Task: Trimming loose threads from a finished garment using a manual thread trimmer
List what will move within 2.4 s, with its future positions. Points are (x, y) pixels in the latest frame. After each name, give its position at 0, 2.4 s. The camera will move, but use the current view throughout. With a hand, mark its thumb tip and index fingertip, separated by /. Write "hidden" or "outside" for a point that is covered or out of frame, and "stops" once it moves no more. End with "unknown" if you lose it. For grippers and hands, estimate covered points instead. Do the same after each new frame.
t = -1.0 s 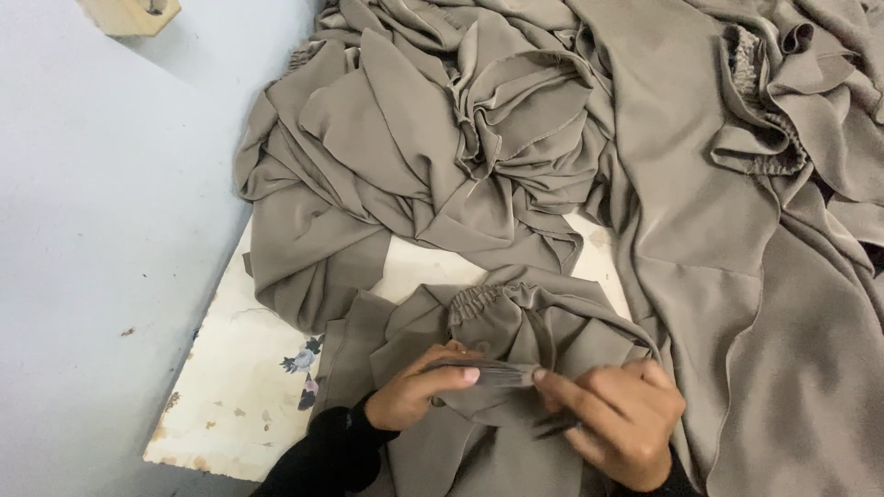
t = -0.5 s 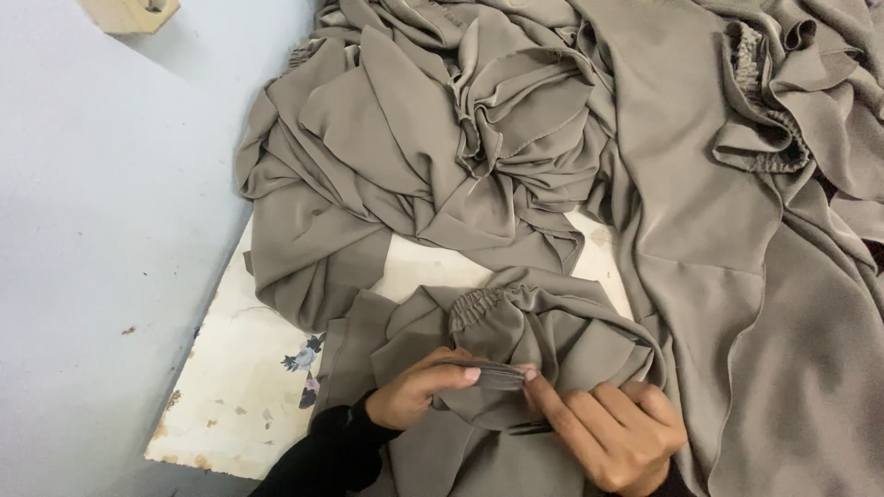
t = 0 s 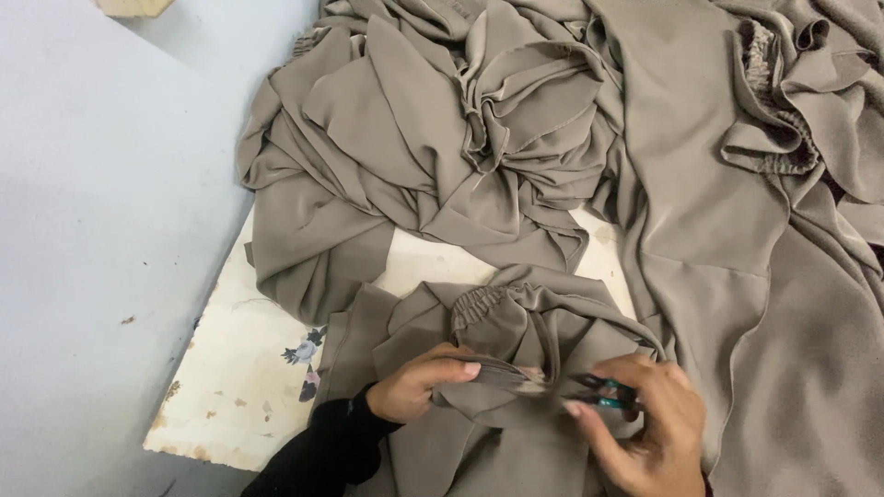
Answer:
taupe garment with elastic waistband: (490, 382) (650, 326)
black thread trimmer: (602, 395) outside
left hand: (476, 369)/(498, 387) (403, 24)/outside
right hand: (563, 411)/(592, 376) outside

